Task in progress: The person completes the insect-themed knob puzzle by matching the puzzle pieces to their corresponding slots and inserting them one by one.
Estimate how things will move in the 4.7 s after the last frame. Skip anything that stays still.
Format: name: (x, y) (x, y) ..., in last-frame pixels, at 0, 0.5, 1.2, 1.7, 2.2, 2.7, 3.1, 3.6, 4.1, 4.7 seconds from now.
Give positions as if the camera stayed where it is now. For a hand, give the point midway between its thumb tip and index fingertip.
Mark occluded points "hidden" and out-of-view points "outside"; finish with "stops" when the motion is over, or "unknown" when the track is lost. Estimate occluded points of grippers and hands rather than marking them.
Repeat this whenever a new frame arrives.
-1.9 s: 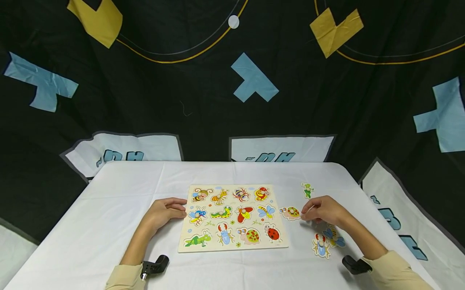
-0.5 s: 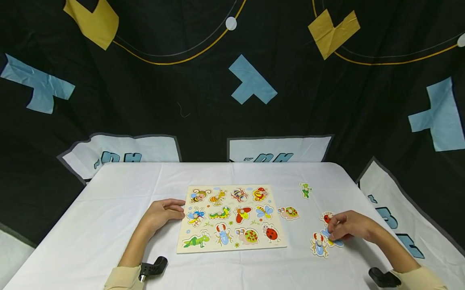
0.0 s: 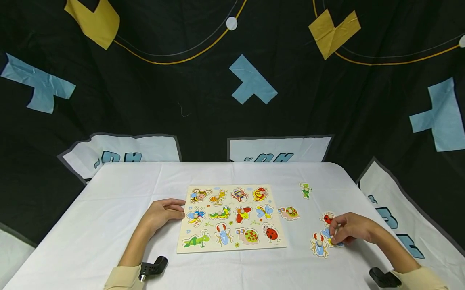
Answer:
blue and yellow butterfly puzzle piece: (331, 237) (330, 237) (330, 234) (321, 227) (307, 220) (296, 216) (287, 215) (276, 212) (268, 212) (264, 212)
right hand: (326, 237) (325, 237) (324, 233) (316, 226) (303, 221) (292, 217) (284, 214) (274, 212) (265, 211) (262, 211)

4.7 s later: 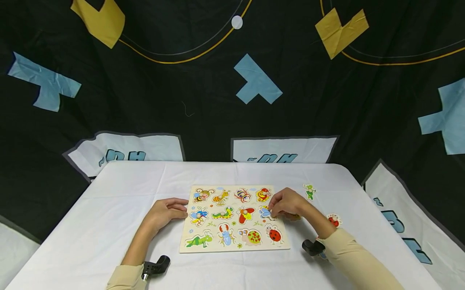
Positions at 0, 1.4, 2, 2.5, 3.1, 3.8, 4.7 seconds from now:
right hand: (265, 212) (262, 212) (265, 198) (281, 182) (297, 181) (302, 188) (302, 191)

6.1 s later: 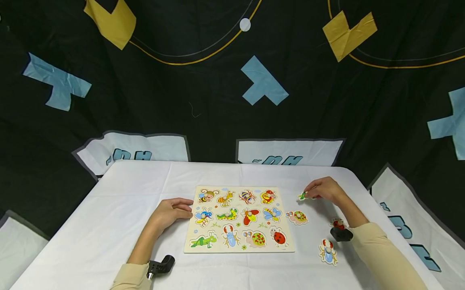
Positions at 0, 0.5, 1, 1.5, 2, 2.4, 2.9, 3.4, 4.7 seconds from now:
green grasshopper puzzle piece: (306, 195) (293, 196) (280, 201) (269, 203) (256, 209) (246, 214) (234, 218) (220, 229) (200, 242)
right hand: (298, 193) (286, 195) (275, 199) (264, 202) (253, 207) (243, 212) (230, 218) (217, 227) (196, 239)

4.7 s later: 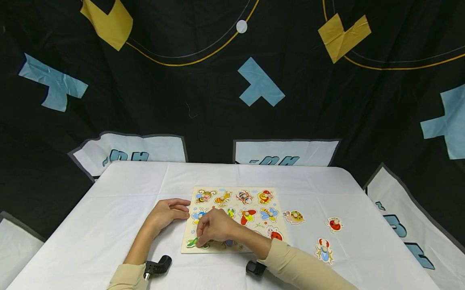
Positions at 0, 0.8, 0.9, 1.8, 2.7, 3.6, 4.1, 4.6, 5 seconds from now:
right hand: (193, 240) (194, 240) (194, 240) (204, 237) (237, 226) (272, 219) (288, 222) (302, 231) (312, 240)

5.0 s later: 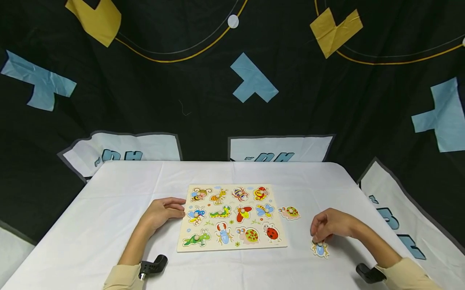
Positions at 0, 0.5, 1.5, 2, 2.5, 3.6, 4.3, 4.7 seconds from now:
blue stag beetle puzzle piece: (320, 248) (320, 248) (320, 248) (311, 238) (301, 231) (277, 226) (261, 227) (252, 230)
right hand: (307, 235) (311, 241) (310, 241) (302, 232) (292, 225) (267, 219) (253, 221) (244, 223)

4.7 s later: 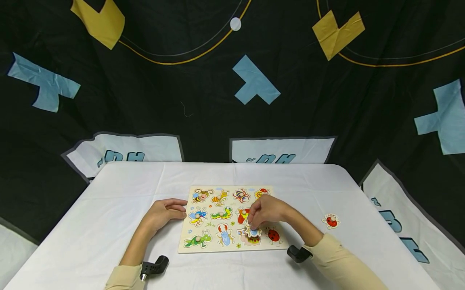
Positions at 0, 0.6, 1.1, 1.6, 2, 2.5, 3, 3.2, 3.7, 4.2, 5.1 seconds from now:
blue stag beetle puzzle piece: (253, 231) (239, 234) (231, 236) (227, 237) stops
right hand: (246, 225) (232, 228) (224, 231) (221, 233) (219, 234) (218, 235) (218, 235) (218, 234) (223, 230) (237, 219) (272, 206)

